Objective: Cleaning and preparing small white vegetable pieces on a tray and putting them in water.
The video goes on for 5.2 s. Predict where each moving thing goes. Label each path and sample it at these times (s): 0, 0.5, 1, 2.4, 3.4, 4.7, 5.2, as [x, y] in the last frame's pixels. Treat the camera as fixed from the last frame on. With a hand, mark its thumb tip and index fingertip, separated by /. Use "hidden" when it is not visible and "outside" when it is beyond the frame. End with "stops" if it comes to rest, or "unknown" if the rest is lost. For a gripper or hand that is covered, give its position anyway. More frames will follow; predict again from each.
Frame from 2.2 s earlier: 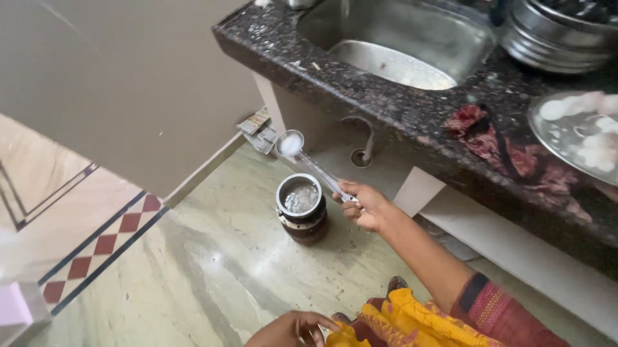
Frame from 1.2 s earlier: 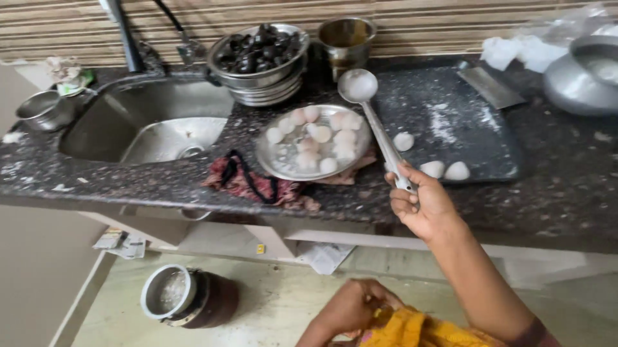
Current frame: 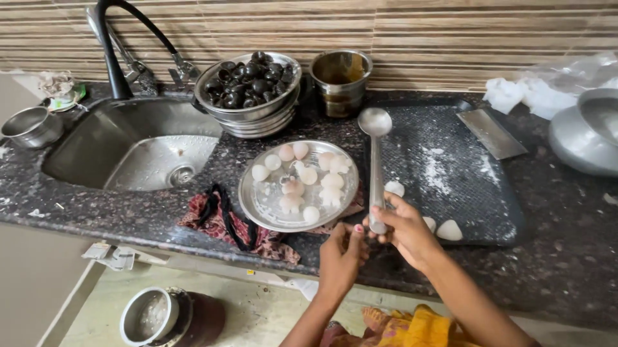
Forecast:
steel ladle: [376, 169] [287, 213] stops
steel scraper with black grip: [492, 133] [492, 133] [492, 133] [492, 133] [511, 134] [498, 162] [501, 158]
small pale vegetable piece: hidden hidden hidden [281, 180] [474, 177] [461, 181] [465, 182]
left hand: [358, 227]/[358, 237] [275, 225]/[247, 215] [260, 195]/[242, 184] [261, 174]/[262, 175] [426, 178]/[424, 173] [464, 183]/[464, 181] [462, 181]/[461, 179]
right hand: [375, 208]/[370, 199] [308, 255]/[303, 243] [327, 224]/[322, 216] [313, 217]/[305, 207] [497, 154]/[528, 133] [498, 182]/[501, 166] [497, 181]/[505, 176]

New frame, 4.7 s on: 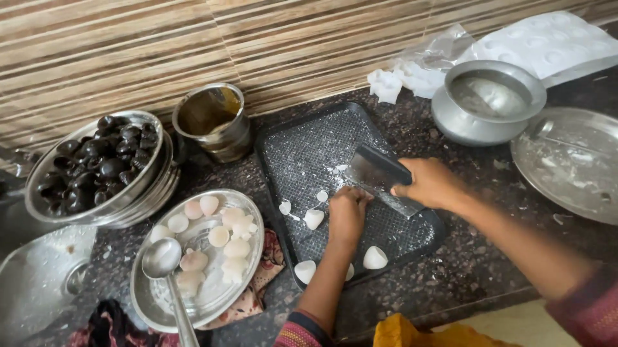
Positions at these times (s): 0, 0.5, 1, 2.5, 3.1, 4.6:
steel scraper with black grip: [384, 180] [384, 180] [378, 175] [390, 161] [388, 168] [398, 165]
small pale vegetable piece: [365, 196] [369, 195] [378, 191] [372, 195] [377, 189] hidden
left hand: [368, 197]/[367, 194] [366, 194]/[364, 193] [379, 194]/[365, 187] [373, 196]/[367, 187] [376, 195]/[376, 194] [329, 203]/[323, 191]
right hand: [394, 192]/[393, 173] [394, 189]/[399, 181] [399, 184]/[403, 177] [404, 173]/[410, 165] [400, 182]/[407, 171] [410, 175]/[419, 169]

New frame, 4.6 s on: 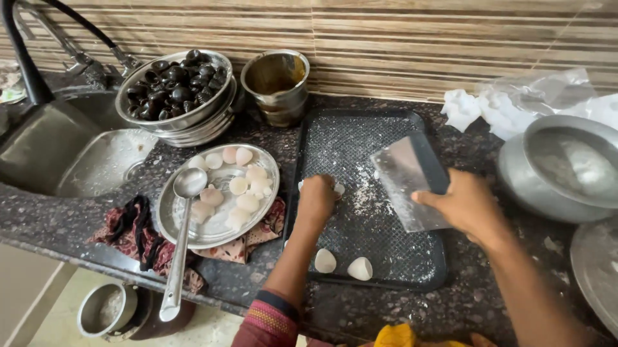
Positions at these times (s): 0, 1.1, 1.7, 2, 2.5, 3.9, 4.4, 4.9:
steel scraper with black grip: [412, 183] [386, 171] [376, 167] [404, 147] [402, 169] [361, 158] [346, 153] [400, 154]
left hand: [336, 195]/[336, 182] [371, 195]/[376, 196] [375, 198]/[374, 200] [326, 191]/[329, 175] [364, 189]/[369, 181] [358, 189]/[364, 187] [359, 190]/[361, 187] [383, 182]/[379, 172]
right hand: [417, 197]/[432, 195] [395, 192]/[409, 181] [386, 176]/[396, 166] [404, 164]/[426, 161] [403, 181]/[422, 178] [381, 173]/[385, 167] [364, 165]/[367, 162] [403, 171]/[420, 164]

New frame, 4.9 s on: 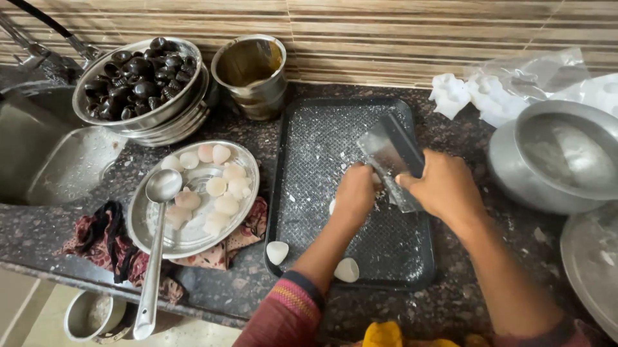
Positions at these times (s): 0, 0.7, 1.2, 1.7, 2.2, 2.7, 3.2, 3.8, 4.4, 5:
steel scraper with black grip: [394, 161] [366, 191] [377, 187] [358, 164] [355, 160] [347, 159] [340, 150] [368, 161] [352, 161] [349, 171]
round white vegetable piece: [333, 206] [322, 212] [355, 193] [356, 193] hidden hidden hidden hidden hidden hidden
left hand: [377, 187]/[372, 176] [317, 213]/[316, 197] [353, 195]/[349, 191] [354, 191]/[349, 190] [353, 186]/[351, 186] [350, 191]/[350, 188] [353, 186]/[351, 185] [348, 189]/[344, 185] [341, 195]/[336, 187] [336, 197]/[329, 185]
right hand: [398, 180]/[416, 171] [372, 210]/[389, 202] [380, 203]/[396, 193] [375, 186]/[383, 178] [367, 176]/[378, 168] [358, 177]/[365, 169] [352, 165]/[357, 157] [368, 169]/[380, 159] [361, 169]/[369, 156] [354, 195]/[372, 184]

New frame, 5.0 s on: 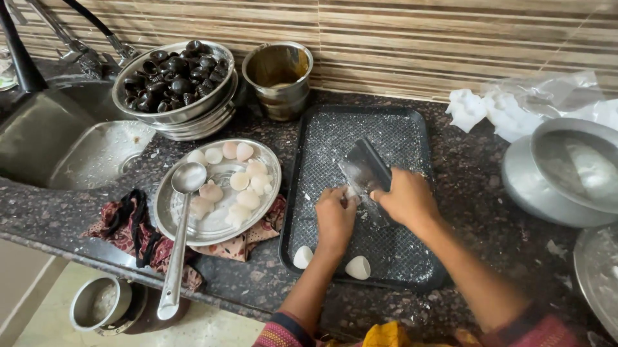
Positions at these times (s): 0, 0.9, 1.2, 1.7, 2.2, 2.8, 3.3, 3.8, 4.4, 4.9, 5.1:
steel scraper with black grip: [367, 173] [330, 169] [325, 168] [319, 173] [324, 179] [382, 170] [376, 174] [355, 170] [346, 170] [360, 173] [378, 164]
handful of chopped white pieces: hidden [393, 173] [393, 173] [393, 173] [393, 173] [353, 182] [362, 191] stops
left hand: [352, 198]/[345, 186] [320, 176]/[294, 148] [319, 172]/[309, 163] [309, 177]/[302, 176] [317, 182]/[298, 179] [342, 188]/[341, 174] [356, 180]/[342, 154] [345, 175]/[343, 162] [337, 176]/[333, 166] [347, 172]/[333, 154] [361, 187]/[341, 176]
right hand: [371, 196]/[388, 187] [352, 187]/[358, 177] [349, 189]/[352, 177] [345, 187]/[343, 181] [349, 185]/[345, 180] [386, 187]/[402, 178] [382, 191]/[393, 178] [375, 188]/[376, 176] [368, 179]/[366, 171] [383, 186]/[375, 170] [386, 185]/[397, 168]

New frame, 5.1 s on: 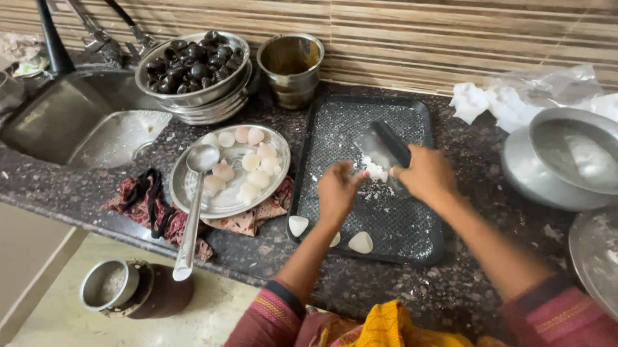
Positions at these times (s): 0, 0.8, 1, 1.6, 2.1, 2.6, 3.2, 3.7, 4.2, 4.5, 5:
steel scraper with black grip: [384, 149] [429, 129] [384, 140] [355, 141] [355, 141] [355, 141] [355, 141] [355, 141] hidden hidden hidden
handful of chopped white pieces: [375, 171] [375, 171] [375, 171] [375, 171] [375, 171] [399, 160] [388, 171] [161, 260] [104, 324] [122, 300] [126, 277]
left hand: [367, 174]/[349, 164] [357, 179]/[363, 177] [364, 179]/[365, 179] [373, 178]/[372, 177] [397, 170]/[396, 162] [407, 164]/[405, 156] [371, 143]/[388, 146] [135, 249]/[146, 233] [90, 320]/[95, 310] [108, 304]/[113, 294] [107, 289]/[119, 277]
right hand: [391, 173]/[402, 158] [428, 128]/[444, 112] [398, 133]/[397, 137] [413, 153]/[409, 147] [411, 147]/[413, 136] [422, 166]/[423, 159] [423, 162]/[411, 151] [196, 214]/[179, 215] [132, 292]/[123, 297] [142, 279]/[136, 284] [150, 259]/[148, 262]

